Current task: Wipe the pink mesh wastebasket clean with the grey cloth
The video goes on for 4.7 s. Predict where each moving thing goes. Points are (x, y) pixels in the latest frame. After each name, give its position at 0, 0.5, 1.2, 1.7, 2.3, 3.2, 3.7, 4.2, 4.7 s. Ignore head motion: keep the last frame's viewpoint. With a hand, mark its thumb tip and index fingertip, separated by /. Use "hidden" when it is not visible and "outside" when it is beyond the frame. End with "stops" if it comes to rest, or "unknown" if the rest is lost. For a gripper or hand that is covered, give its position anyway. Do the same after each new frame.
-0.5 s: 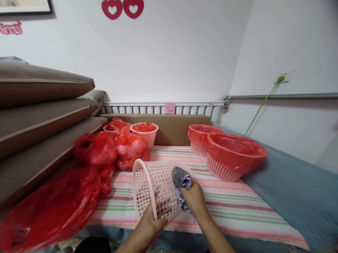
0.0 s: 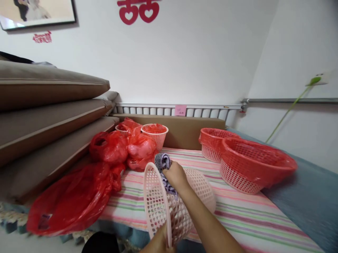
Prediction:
pink mesh wastebasket: (177, 202) (163, 185) (164, 189) (164, 187) (164, 184) (173, 189) (175, 190) (176, 196) (177, 182)
grey and purple cloth: (164, 167) (165, 175) (151, 159) (156, 190) (156, 192) (157, 187) (153, 176) (156, 164) (158, 177)
left hand: (189, 250)/(190, 215) (173, 217)/(173, 185) (167, 203)/(172, 197) unknown
right hand: (167, 171)/(163, 167) (164, 177)/(164, 173) (151, 162)/(150, 160) (158, 193)/(154, 185) (162, 198)/(155, 187) (163, 191)/(159, 186) (158, 180)/(154, 173) (157, 167)/(156, 164) (164, 182)/(160, 176)

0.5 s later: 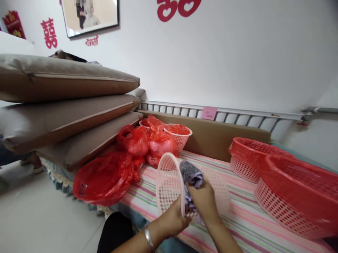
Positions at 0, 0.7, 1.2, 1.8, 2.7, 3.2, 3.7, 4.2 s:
pink mesh wastebasket: (189, 190) (187, 194) (188, 191) (188, 188) (200, 197) (201, 199) (201, 205) (204, 192)
grey and purple cloth: (191, 180) (175, 159) (179, 193) (179, 195) (182, 190) (177, 177) (181, 166) (183, 180)
left hand: (198, 227)/(200, 193) (191, 209)/(195, 205) unknown
right hand: (190, 182)/(190, 178) (174, 162)/(173, 160) (180, 196)/(176, 187) (185, 203)/(178, 189) (188, 196)/(184, 189) (183, 183)/(179, 175) (183, 169)/(181, 166) (190, 187)/(187, 180)

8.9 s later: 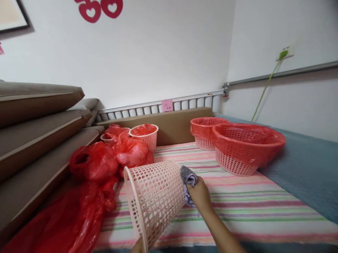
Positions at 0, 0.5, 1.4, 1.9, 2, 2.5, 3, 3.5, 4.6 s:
pink mesh wastebasket: (158, 190) (159, 190) (156, 196) (159, 202) (159, 202) (159, 199) (159, 202) (159, 204) (157, 201)
grey and purple cloth: (188, 181) (142, 207) (177, 190) (188, 179) (189, 178) (182, 186) (188, 182) (191, 183) (195, 184)
right hand: (190, 180)/(189, 173) (152, 210)/(145, 193) (178, 194)/(174, 185) (190, 181)/(187, 172) (192, 180)/(190, 171) (183, 189)/(180, 180) (189, 184)/(184, 176) (189, 183)/(188, 178) (195, 184)/(195, 179)

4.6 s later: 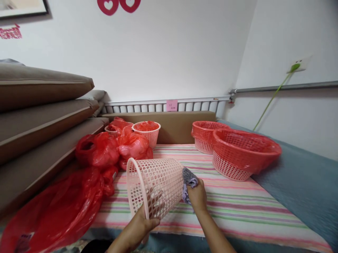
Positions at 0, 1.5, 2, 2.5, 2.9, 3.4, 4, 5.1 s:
grey and purple cloth: (189, 181) (187, 178) (179, 180) (180, 178) (179, 177) (179, 177) (178, 179) (174, 180)
left hand: (161, 220)/(153, 186) (161, 223)/(160, 196) (161, 212)/(154, 185) (162, 218)/(158, 193) (163, 220)/(162, 199) (159, 222)/(161, 204) (160, 211)/(152, 181) (161, 210)/(152, 181)
right hand: (189, 181)/(190, 177) (190, 178)/(189, 172) (181, 184)/(178, 176) (180, 181)/(177, 173) (181, 181)/(178, 173) (180, 181)/(176, 172) (179, 182)/(177, 175) (176, 182)/(173, 174)

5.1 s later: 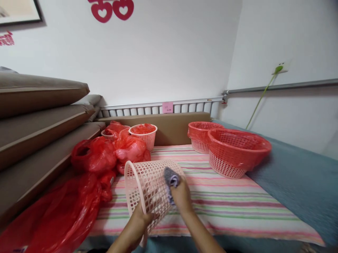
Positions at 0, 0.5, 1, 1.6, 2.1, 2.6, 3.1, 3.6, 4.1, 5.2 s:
grey and purple cloth: (172, 181) (182, 178) (182, 180) (187, 179) (149, 190) (184, 177) (165, 183) (177, 177) (183, 178) (186, 179)
left hand: (158, 212)/(150, 184) (158, 217)/(157, 199) (159, 211)/(147, 184) (159, 218)/(153, 192) (159, 215)/(156, 193) (157, 222)/(156, 196) (160, 213)/(151, 185) (161, 220)/(157, 194) (160, 210)/(153, 183) (157, 209)/(149, 182)
right hand: (173, 183)/(170, 175) (182, 181)/(179, 173) (182, 183)/(180, 175) (187, 181)/(185, 174) (156, 194)/(150, 180) (187, 178)/(185, 172) (169, 188)/(164, 178) (179, 180)/(175, 171) (185, 179)/(183, 173) (189, 180)/(187, 175)

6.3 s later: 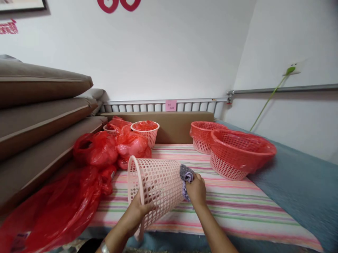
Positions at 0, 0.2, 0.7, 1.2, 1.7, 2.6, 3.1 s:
grey and purple cloth: (186, 177) (172, 179) (176, 178) (181, 178) (152, 188) (145, 193) (188, 179)
left hand: (157, 207)/(150, 179) (158, 209)/(152, 181) (157, 216)/(153, 189) (158, 209)/(152, 181) (162, 217)/(161, 196) (159, 212)/(159, 195) (159, 216)/(157, 189)
right hand: (190, 180)/(188, 174) (176, 183)/(172, 174) (179, 181)/(175, 172) (184, 181)/(181, 174) (160, 192)/(154, 177) (149, 198)/(143, 180) (191, 180)/(189, 174)

